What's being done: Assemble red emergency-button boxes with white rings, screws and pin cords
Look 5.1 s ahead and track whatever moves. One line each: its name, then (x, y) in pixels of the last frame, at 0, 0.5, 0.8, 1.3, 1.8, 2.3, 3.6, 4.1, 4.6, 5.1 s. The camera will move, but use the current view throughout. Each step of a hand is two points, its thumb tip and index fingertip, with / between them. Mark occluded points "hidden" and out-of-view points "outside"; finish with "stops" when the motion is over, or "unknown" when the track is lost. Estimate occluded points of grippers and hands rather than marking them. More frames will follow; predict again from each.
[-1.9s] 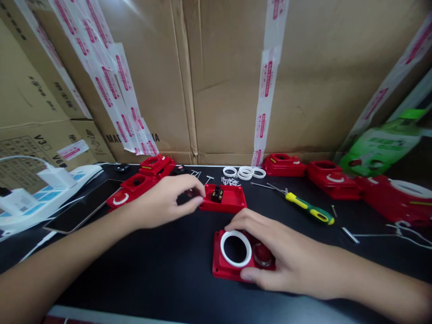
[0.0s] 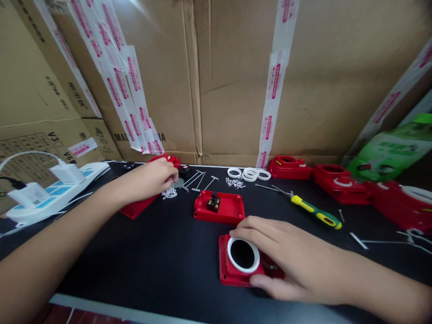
white cord: (170, 191) (186, 195) (202, 214) (174, 212) stops
black plate with red button label: hidden hidden hidden hidden hidden hidden (194, 157) (214, 197) stops
left hand: (174, 179)/(174, 184) (191, 174)/(197, 179) (193, 194)/(194, 202) (166, 189)/(175, 197) (180, 178)/(180, 175) (187, 175)/(189, 171) (196, 161)/(197, 158) (216, 200)/(220, 197) (215, 198)/(218, 199) (172, 159)/(175, 159)
right hand: (252, 283)/(230, 240) (255, 288)/(231, 235) (253, 281)/(230, 237) (254, 262)/(234, 230) (249, 258)/(233, 230) (247, 259)/(233, 229) (250, 258)/(239, 245) stops

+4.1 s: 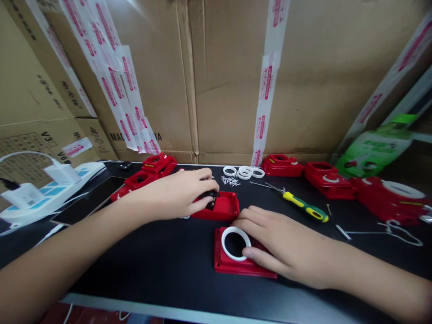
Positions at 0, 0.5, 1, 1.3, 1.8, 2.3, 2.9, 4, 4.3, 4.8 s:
red box cover with white ring: (244, 251) (244, 251) (244, 251) (244, 251) (244, 251) (244, 251) (244, 251) (244, 251) (244, 251) (249, 263)
clear round disc: (173, 183) (173, 183) (173, 183) (173, 183) (174, 182) (189, 171) (211, 188) (211, 191) stops
left hand: (211, 197)/(216, 194) (211, 195)/(213, 196) (168, 159)/(171, 159) (172, 187)/(170, 181) (171, 186)/(171, 181) (191, 175)/(191, 169) (210, 196)/(213, 191) (211, 197)/(213, 191) (206, 185)/(207, 178) (196, 218)/(210, 188)
right hand: (242, 250)/(233, 238) (242, 250)/(232, 238) (243, 250)/(233, 240) (243, 250)/(233, 239) (243, 249)/(233, 239) (243, 250)/(233, 240) (242, 250)/(231, 237) (242, 250)/(232, 238) (242, 254)/(231, 236) (263, 286)/(237, 246)

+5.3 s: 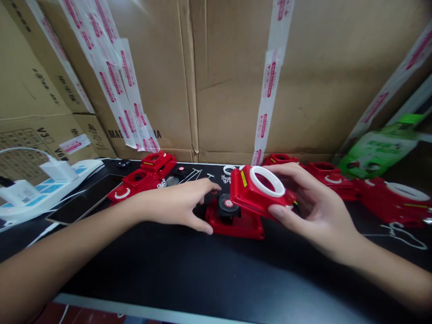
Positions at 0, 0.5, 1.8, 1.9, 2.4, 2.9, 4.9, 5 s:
red box cover with white ring: (265, 191) (256, 210) (237, 208) (237, 212) stops
red box base with switch block: (235, 221) (236, 229) (236, 229) (236, 229) (235, 231) stops
left hand: (216, 232)/(222, 195) (234, 231)/(240, 179) (219, 225)/(226, 191) (220, 227)/(225, 193) (220, 227)/(231, 193) (219, 226)/(228, 208) (223, 239)/(223, 186) (222, 238)/(222, 187)
right hand: (265, 207)/(263, 174) (257, 227)/(262, 190) (251, 226)/(244, 202) (251, 229)/(244, 206) (250, 231)/(245, 212) (251, 233)/(245, 211) (305, 189)/(306, 192) (297, 185)/(296, 189)

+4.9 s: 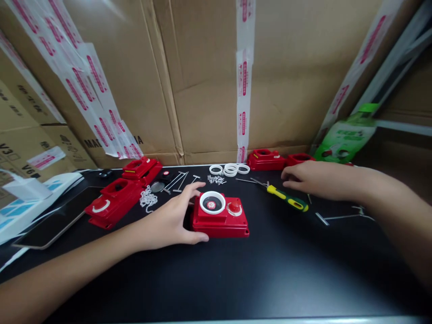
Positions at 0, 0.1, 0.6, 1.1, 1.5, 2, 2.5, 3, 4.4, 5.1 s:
small silver screw: hidden hidden hidden hidden hidden hidden (239, 210) (237, 221) stops
green and yellow screwdriver: (281, 196) (281, 196) (281, 196) (281, 196) (281, 196) (281, 196) (281, 196) (281, 196) (281, 196) (285, 175)
left hand: (208, 240)/(206, 186) (207, 238)/(205, 187) (206, 239)/(206, 190) (211, 231)/(208, 189) (210, 231)/(209, 191) (210, 232)/(208, 190) (207, 238)/(205, 185) (206, 232)/(206, 188) (205, 235)/(207, 193) (204, 232)/(207, 195)
right hand: (284, 181)/(286, 183) (277, 178)/(277, 181) (234, 194)/(223, 185) (231, 192)/(224, 190) (239, 193)/(232, 196) (251, 210)/(247, 217) (248, 211)/(240, 213) (244, 220)/(238, 223) (265, 188)/(265, 183) unknown

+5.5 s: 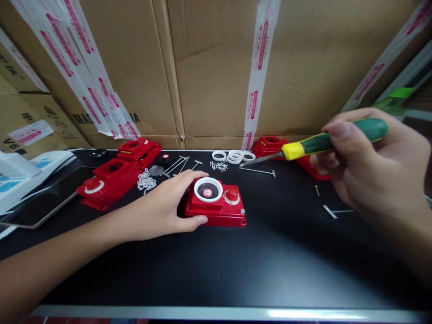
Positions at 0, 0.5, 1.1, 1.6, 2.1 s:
green and yellow screwdriver: (312, 146) (306, 169) (294, 172) hidden hidden
right hand: (326, 124)/(331, 131) (315, 147)/(308, 149) (298, 156)/(294, 156) (285, 167)/(287, 161) unknown

